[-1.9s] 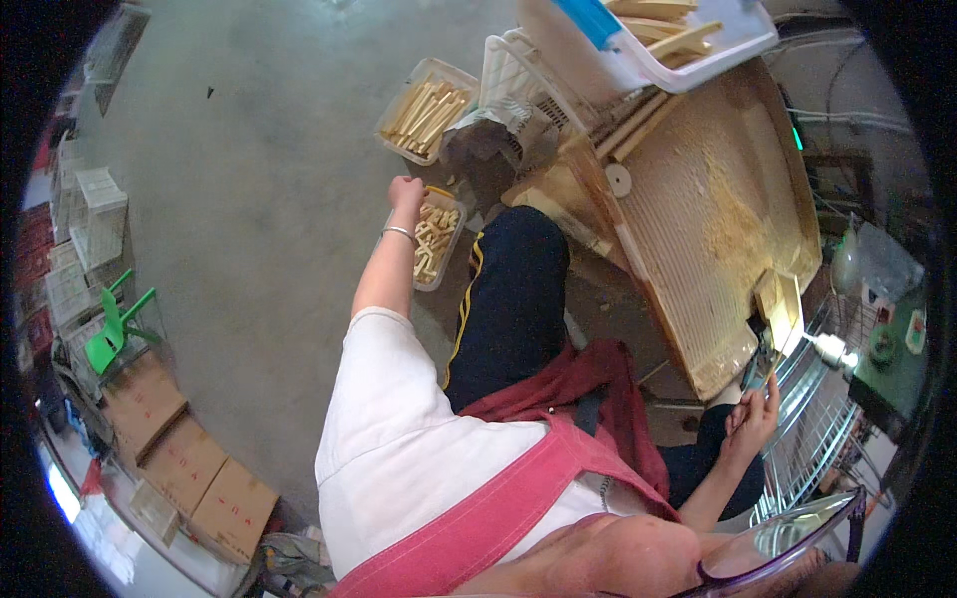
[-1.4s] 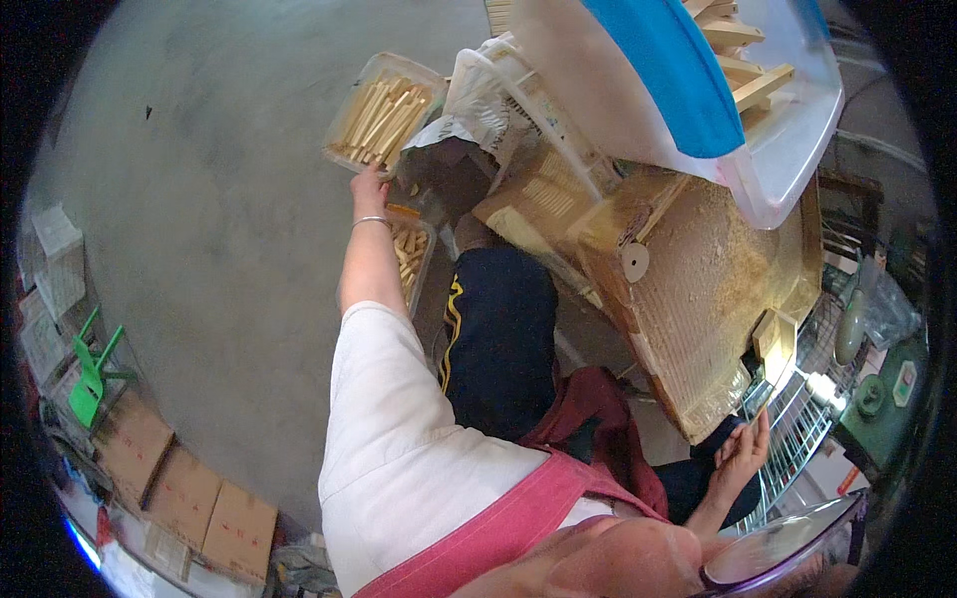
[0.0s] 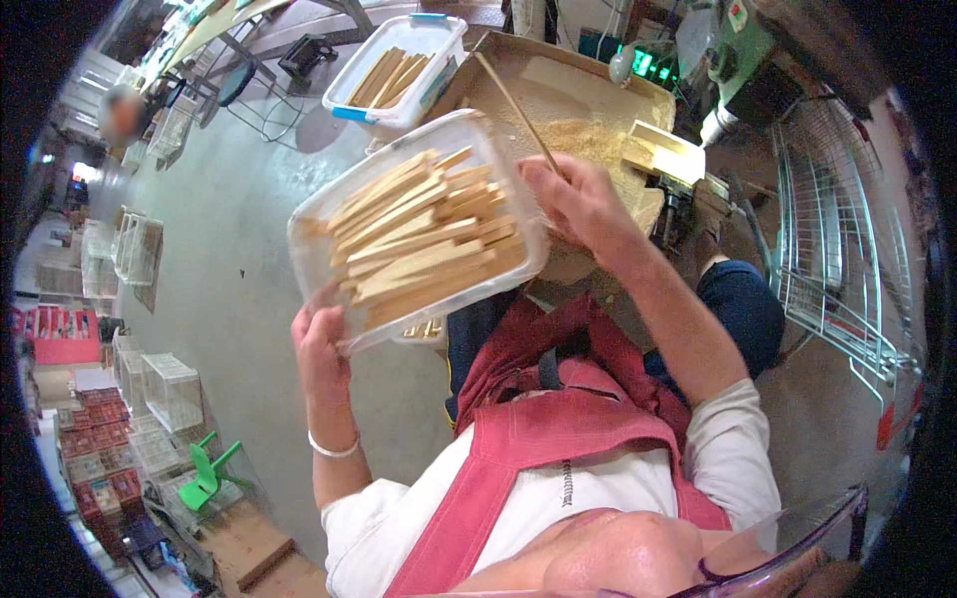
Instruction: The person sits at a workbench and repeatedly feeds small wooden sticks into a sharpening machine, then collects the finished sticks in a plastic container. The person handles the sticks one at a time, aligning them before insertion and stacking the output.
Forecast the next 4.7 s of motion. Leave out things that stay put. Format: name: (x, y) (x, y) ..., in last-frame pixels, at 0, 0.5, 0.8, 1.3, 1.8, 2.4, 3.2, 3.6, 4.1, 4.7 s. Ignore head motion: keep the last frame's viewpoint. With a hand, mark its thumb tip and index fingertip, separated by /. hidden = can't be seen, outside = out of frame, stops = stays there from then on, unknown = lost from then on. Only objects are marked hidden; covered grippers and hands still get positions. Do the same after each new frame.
clear plastic bin: (417, 229) (507, 144) (510, 128) (510, 122) (517, 117) (532, 64) (535, 19) outside (566, 34) (627, 53)
long thin wooden stick: (519, 117) (600, 53) (611, 42) (604, 55) (609, 66) (578, 68) (600, 51) (599, 54) (695, 43) (784, 69)
pile of wooden sticks: (420, 235) (517, 142) (525, 123) (526, 111) (531, 105) (519, 110) (534, 111) (534, 111) (534, 111) (527, 127)
left hand: (334, 315)/(335, 288) (412, 180)/(400, 173) (413, 109)/(402, 107) (419, 102)/(405, 106) (430, 67)/(416, 72) (447, 41)/(432, 49) (438, 14)/(426, 26) outside/(411, 6) (415, 41)/(397, 40) (500, 164)/(492, 161)
right hand: (522, 181)/(519, 185) (594, 101)/(601, 99) (598, 85)/(603, 89) (611, 86)/(615, 88) (604, 113)/(608, 109) (596, 110)/(614, 107) (600, 90)/(606, 94) (598, 76)/(613, 69) (658, 57)/(676, 76) (723, 60)/(725, 90)

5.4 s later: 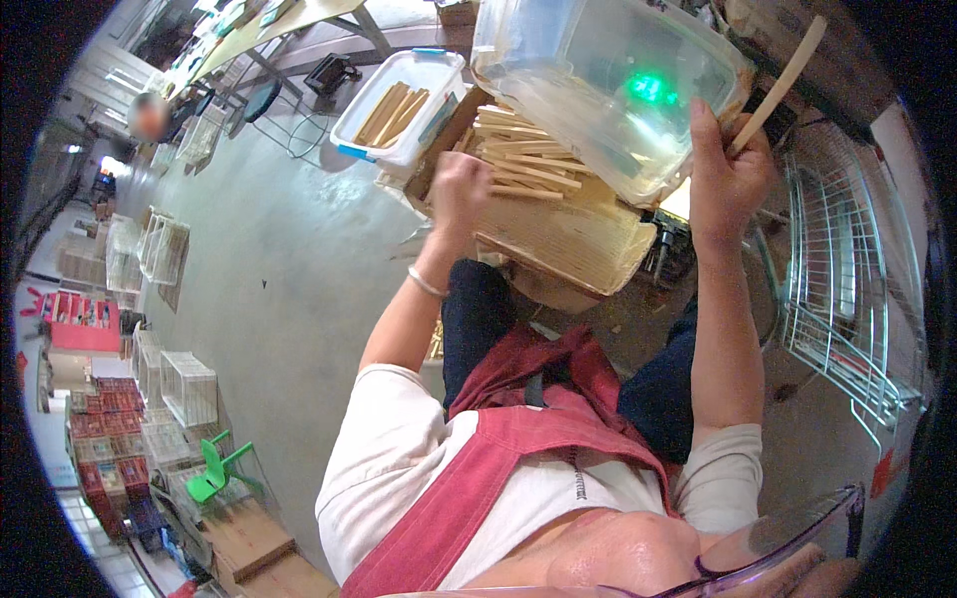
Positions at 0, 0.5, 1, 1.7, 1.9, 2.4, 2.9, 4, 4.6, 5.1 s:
clear plastic bin: (610, 93) (581, 112) (626, 100) (614, 103) (599, 109) (529, 136) (409, 244) (407, 110) stops
plastic bin with blue latches: (396, 108) (387, 119) (316, 274) (430, 416) (450, 401) (464, 398) (401, 409) hidden hidden hidden
long thin wooden stick: (778, 85) (738, 81) (751, 118) (771, 121) (779, 122) (727, 71) (449, 113) (699, 196) (686, 189) (664, 186)
left hand: (482, 172)/(473, 165) (357, 140)/(363, 148) (311, 319)/(307, 316) (443, 429)/(447, 426) (476, 403)/(476, 410) (462, 389)/(465, 389) (353, 307)/(356, 278) (454, 164)/(450, 156) (518, 182)/(517, 167) (586, 245)/(589, 248)
right hand: (692, 102)/(702, 136) (660, 105)/(671, 133) (691, 111)/(706, 107) (710, 122)/(732, 111) (697, 133)/(723, 122) (631, 126)/(648, 110) (447, 193)/(467, 196) (691, 235)/(689, 233) (693, 242)/(693, 245) (646, 238)/(642, 242)

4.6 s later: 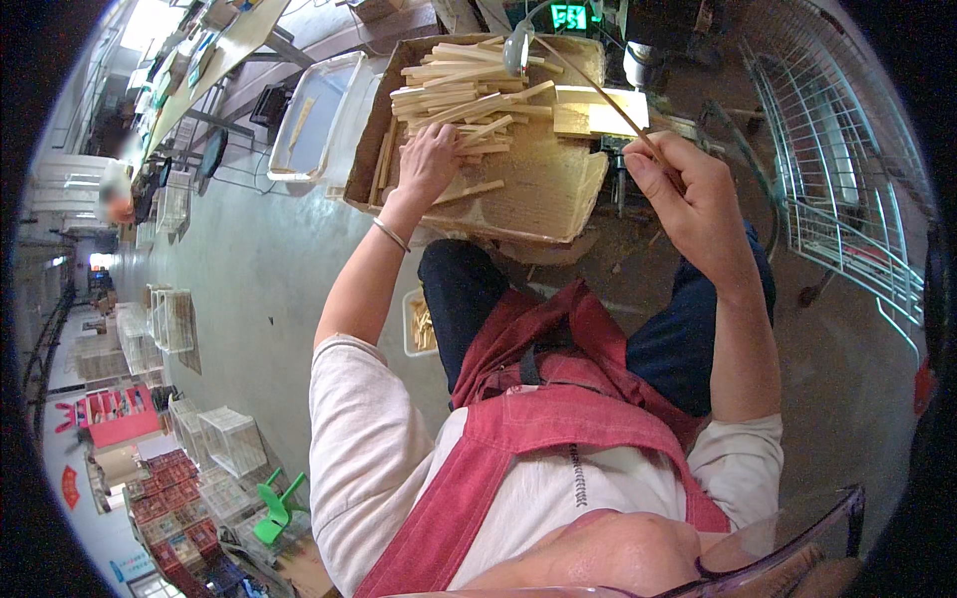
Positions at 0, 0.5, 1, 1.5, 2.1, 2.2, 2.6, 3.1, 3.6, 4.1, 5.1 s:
long thin wooden stick: (606, 102) (588, 107) (601, 151) (604, 155) (610, 159) (610, 160) (606, 161) (597, 164) (632, 163) (603, 153) (535, 131)
small bundle of wooden sticks: hidden (527, 193) (577, 239) (584, 244) (585, 249) (585, 249) (584, 252) (588, 253) (552, 235) (537, 238) (433, 86)
left hand: (457, 150)/(451, 136) (525, 196)/(534, 198) (573, 241)/(590, 243) (577, 246)/(598, 248) (575, 253)/(599, 255) (575, 254)/(598, 256) (574, 257)/(599, 260) (584, 264)/(602, 269) (558, 253)/(569, 258) (544, 257)/(554, 260) (446, 100)/(448, 105)
right hand: (631, 159)/(637, 163) (583, 170)/(583, 175) (588, 200)/(597, 215) (591, 206)/(603, 220) (593, 206)/(603, 221) (591, 207)/(603, 222) (581, 208)/(594, 222) (583, 205)/(590, 223) (622, 209)/(625, 186) (611, 180)/(618, 147) (535, 164)/(540, 138)

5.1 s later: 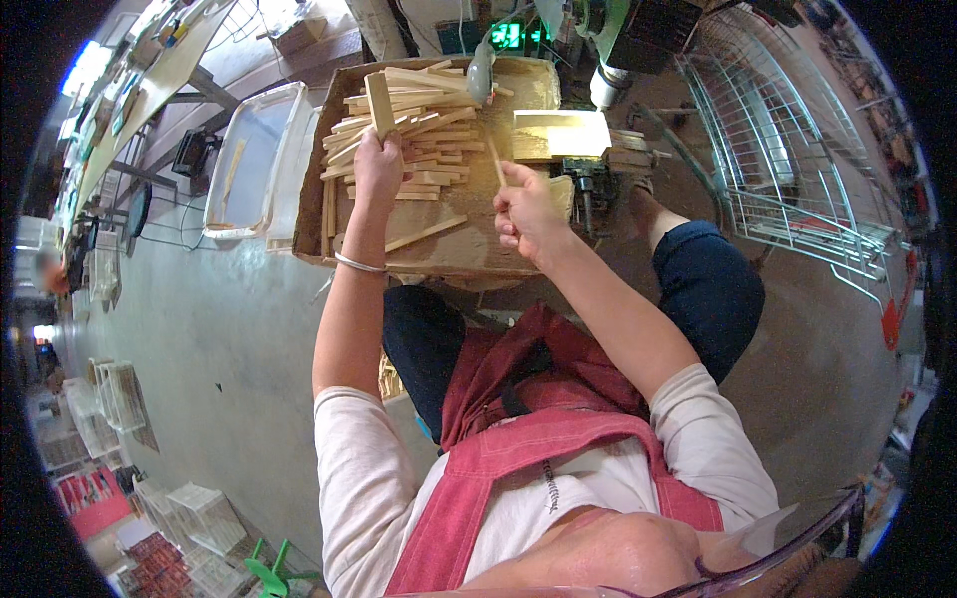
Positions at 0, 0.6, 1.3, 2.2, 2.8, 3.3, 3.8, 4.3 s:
long thin wooden stick: (495, 158) (591, 176) (568, 173) (590, 176) (581, 176) (531, 161) (593, 174) (595, 179)
small bundle of wooden sticks: (381, 117) (455, 137) (440, 193) (480, 199) (473, 206) (482, 200) (545, 136) (558, 129)
left hand: (397, 131)/(397, 137) (460, 163)/(452, 172) (449, 221)/(444, 229) (478, 227)/(464, 234) (470, 233)/(459, 239) (476, 227)/(463, 231) (522, 142)/(518, 142) (560, 140)/(548, 118)
right hand: (499, 194)/(498, 165) (583, 207)/(590, 177) (561, 189)/(570, 164) (581, 200)/(590, 173) (579, 193)/(583, 167) (547, 199)/(540, 170) (606, 200)/(597, 173) (602, 196)/(596, 167)

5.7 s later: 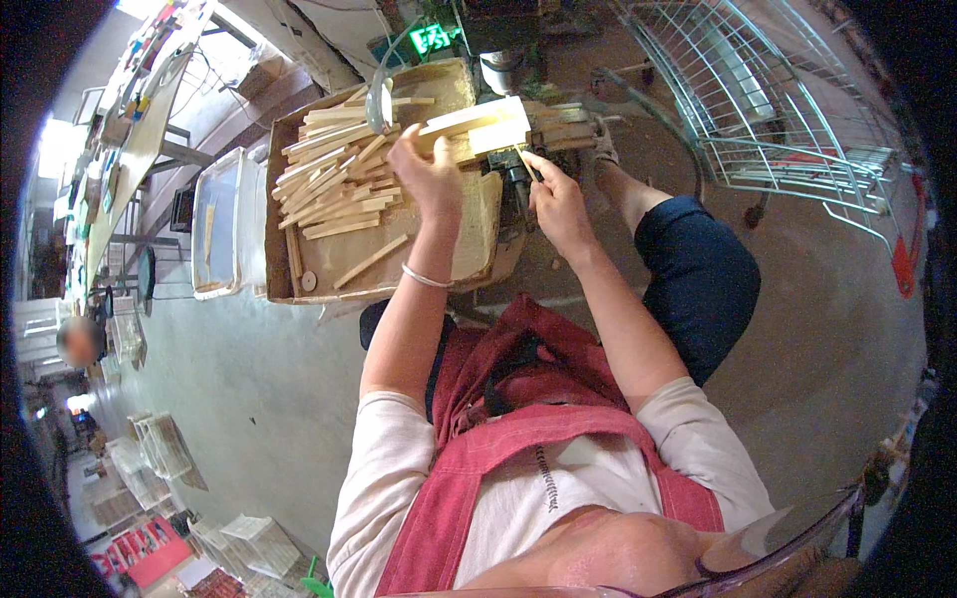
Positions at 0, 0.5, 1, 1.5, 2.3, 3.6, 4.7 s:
long thin wooden stick: (528, 166) (533, 165) (714, 111) hidden hidden (727, 55) (669, 76)
drill press lever with black grip: hidden hidden hidden hidden hidden (668, 72) (631, 88)
left hand: (443, 141)/(432, 131) (494, 121)/(491, 118) (502, 126)/(499, 124) (502, 126)/(500, 124) unknown
right hand: (535, 183)/(526, 156) (541, 196)/(538, 167) (696, 135)/(664, 130) unknown

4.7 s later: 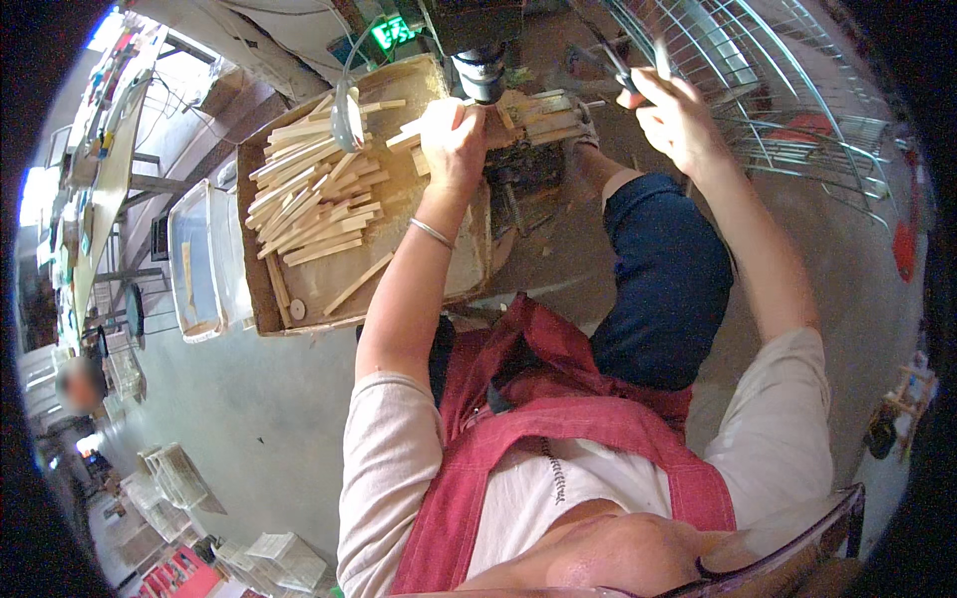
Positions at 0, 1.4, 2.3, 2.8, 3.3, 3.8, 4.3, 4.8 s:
long thin wooden stick: (661, 60) (511, 157) (431, 86) (422, 64) (548, 193) (537, 247) (533, 252) (532, 264)
small bundle of wooden sticks: (440, 126) (445, 123) (420, 162) (418, 205) (476, 249) (482, 268) stops
left hand: (476, 123)/(477, 119) (391, 134)/(397, 149) (396, 146)/(403, 161) (393, 204)/(404, 206) (437, 229)/(458, 220) (453, 244)/(470, 232) (453, 249)/(463, 228) (457, 253)/(470, 233)
right hand: (639, 64)/(628, 78) (523, 183)/(516, 168) (439, 144)/(456, 137) (433, 116)/(443, 118) (533, 249)/(531, 233) (531, 297)/(525, 274) (524, 309)/(519, 283) (525, 307)/(521, 280)

